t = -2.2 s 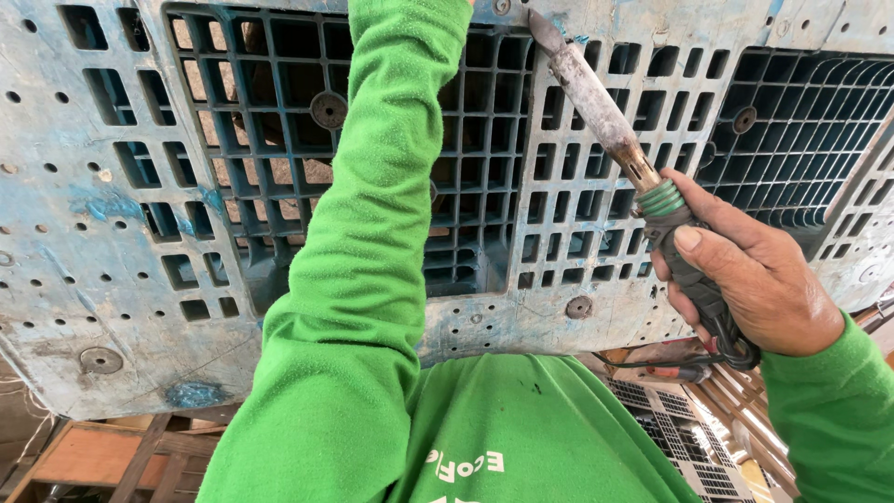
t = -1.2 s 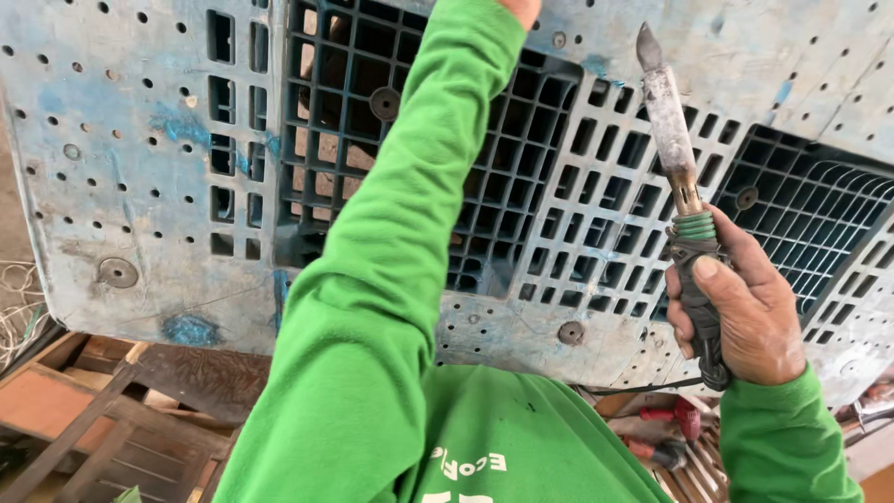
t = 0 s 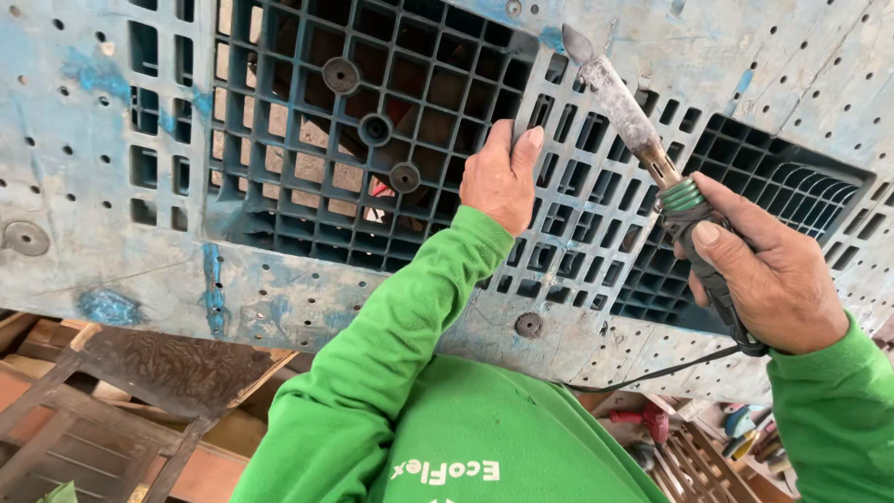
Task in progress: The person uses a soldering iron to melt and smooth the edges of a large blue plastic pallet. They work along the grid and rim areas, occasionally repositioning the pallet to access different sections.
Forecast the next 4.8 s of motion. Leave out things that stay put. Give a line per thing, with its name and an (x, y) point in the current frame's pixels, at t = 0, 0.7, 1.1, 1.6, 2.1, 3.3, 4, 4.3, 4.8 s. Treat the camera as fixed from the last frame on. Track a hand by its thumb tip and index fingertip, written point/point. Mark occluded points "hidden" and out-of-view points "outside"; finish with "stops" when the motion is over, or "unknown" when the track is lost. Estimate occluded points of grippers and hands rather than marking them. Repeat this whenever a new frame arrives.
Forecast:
soldering iron with green handle: (665, 176) (655, 156) (669, 140) (656, 142) (670, 141) (661, 176) (648, 165) (641, 158) (675, 167)
right hand: (706, 234)/(697, 181) (704, 205)/(690, 159) (716, 190)/(702, 141) (700, 191)/(692, 139) (719, 194)/(711, 139) (696, 235)/(690, 189) (679, 219)/(676, 165) (679, 208)/(671, 157) (712, 218)/(704, 169)

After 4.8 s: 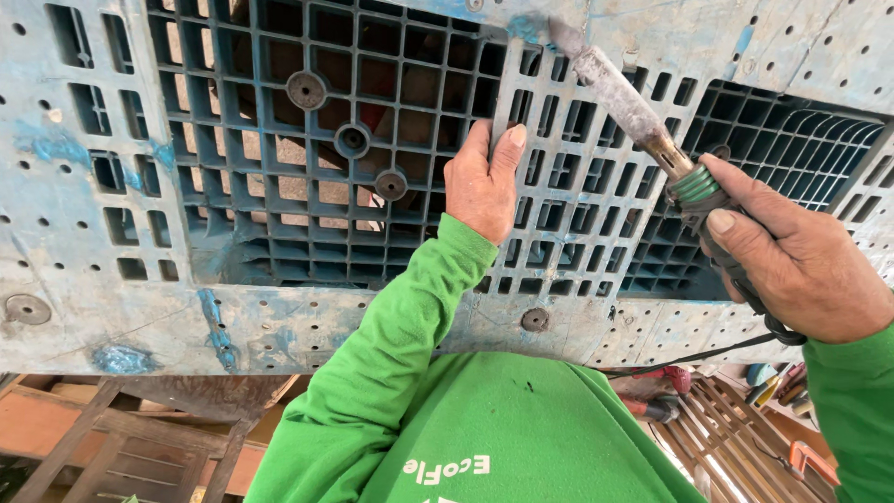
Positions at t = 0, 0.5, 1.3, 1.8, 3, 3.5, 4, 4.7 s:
soldering iron with green handle: (677, 165) (699, 159) (711, 142) (692, 136) (707, 117) (688, 124) (683, 140) (670, 247)
right hand: (718, 225)/(711, 165) (739, 211)/(736, 150) (755, 185)/(746, 129) (735, 178)/(724, 119) (754, 158)/(743, 100) (737, 172)/(727, 107) (719, 185)/(714, 116) (664, 313)/(682, 254)

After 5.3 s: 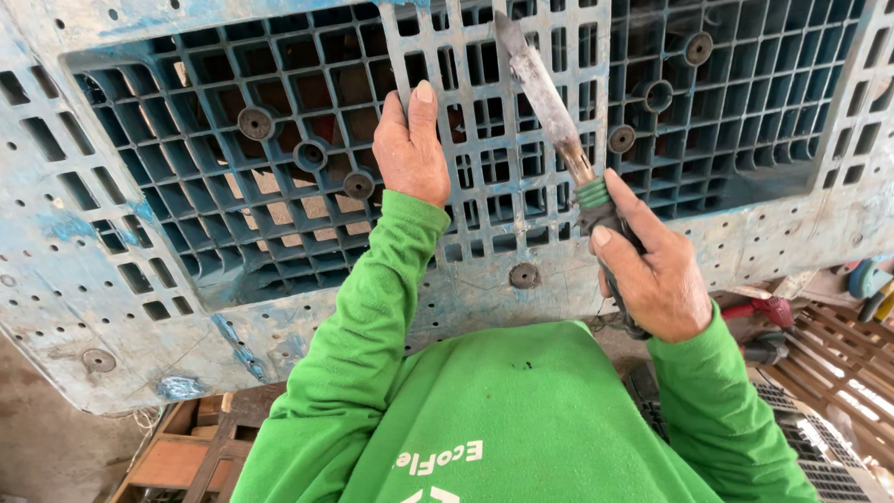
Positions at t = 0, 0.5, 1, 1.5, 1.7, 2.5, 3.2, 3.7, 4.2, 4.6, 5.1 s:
soldering iron with green handle: (583, 172) (572, 175) (554, 182) (552, 174) (545, 160) (549, 174) (537, 191) (564, 171) (625, 221) (673, 261) (681, 292)
large blue plastic pallet: (440, 112) (438, 113) (431, 110) (441, 97) (437, 87) (435, 84) (440, 88) (445, 123) (440, 212) (499, 262) (631, 60)
left hand: (423, 89)/(432, 113) (425, 84)/(439, 106) (427, 81)/(441, 97) (442, 59)/(453, 83) (436, 57)/(451, 70) (433, 57)/(444, 86) (435, 60)/(447, 84) (435, 59)/(437, 82) (413, 186)/(411, 171) (461, 229)/(431, 227) (446, 238)/(424, 221)
right hand: (603, 239)/(609, 178) (573, 238)/(593, 176) (556, 247)/(578, 192) (545, 238)/(577, 185) (536, 222)/(575, 165) (548, 234)/(571, 182) (540, 252)/(556, 203) (561, 227)/(586, 172) (626, 288)/(620, 252) (677, 326)/(660, 267) (673, 358)/(671, 305)

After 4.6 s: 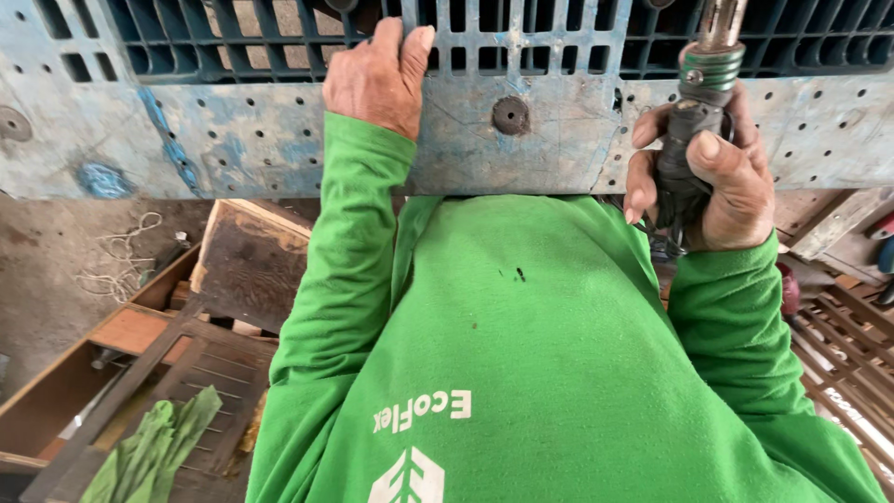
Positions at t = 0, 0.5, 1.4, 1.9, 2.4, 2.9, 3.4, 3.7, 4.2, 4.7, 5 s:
soldering iron with green handle: (717, 39) (728, 113) (531, 205) (527, 182) (526, 182) (536, 175) (544, 169) (539, 168) (544, 167) (537, 184) (533, 176)
large blue plastic pallet: (454, 42) outside stops
left hand: (430, 30)/(401, 39) (404, 33)/(377, 7) (653, 6)/outside (651, 3)/outside (653, 3)/outside (646, 8)/outside (659, 1)/outside (658, 0)/outside (651, 5)/outside stops
right hand: (705, 141)/(699, 65) (700, 209)/(713, 144) (506, 239)/(552, 226) (505, 222)/(548, 202) (514, 218)/(546, 200) (519, 210)/(559, 186) (530, 206)/(563, 184) (527, 204)/(560, 181) (530, 200)/(559, 178) (522, 216)/(548, 200) (519, 208)/(550, 193)

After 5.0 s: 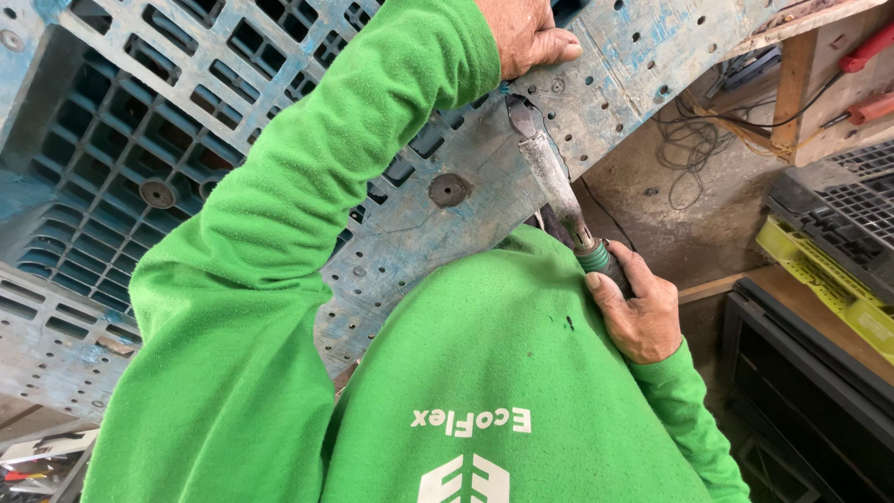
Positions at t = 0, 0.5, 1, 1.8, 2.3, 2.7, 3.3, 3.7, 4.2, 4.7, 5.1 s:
soldering iron with green handle: (584, 240) (612, 223) (641, 204) (651, 211) (624, 204) (608, 201) (623, 229) (592, 206) (575, 204) (578, 213) (570, 207)
left hand: (579, 48)/(533, 54) (582, 47)/(535, 56) (589, 53)/(534, 59) (559, 73)/(508, 87) (547, 67)/(485, 81) (550, 28)/(487, 57) outside/(521, 6) (552, 2)/(524, 19) (547, 8)/(527, 18) (545, 7)/(531, 1) (554, 4)/(536, 3)
right hand: (590, 277)/(609, 242) (627, 260)/(637, 222) (668, 241)/(673, 198) (684, 245)/(684, 195) (649, 239)/(654, 192) (626, 239)/(631, 199) (631, 280)/(621, 258) (617, 253)/(598, 219) (603, 245)/(584, 204) (613, 250)/(581, 210) (605, 244)/(575, 207)

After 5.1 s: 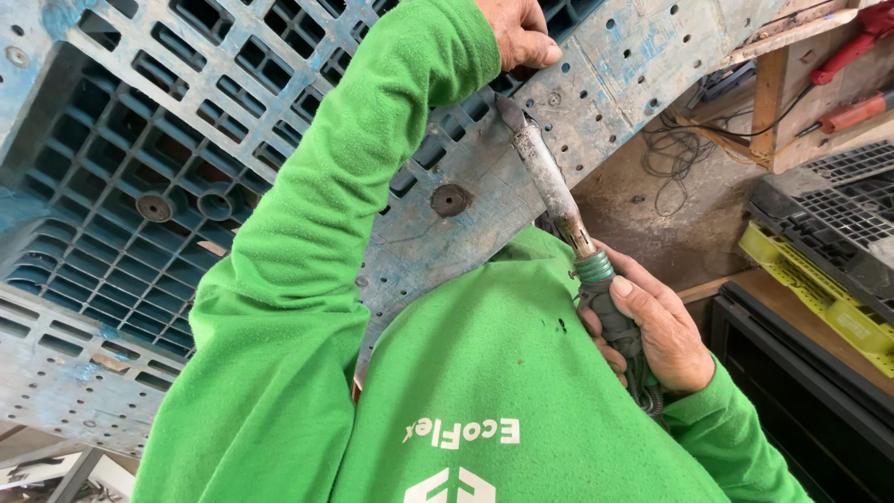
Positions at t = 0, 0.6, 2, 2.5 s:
soldering iron with green handle: (583, 246) (582, 246) (677, 223) (683, 146)
left hand: (558, 51)/(540, 48) (569, 37)/(524, 69) (549, 29)/(519, 58) (539, 28)/(517, 54)
right hand: (621, 284)/(586, 244) (620, 283)/(593, 239) (700, 288)/(704, 202) (778, 186)/(701, 133)

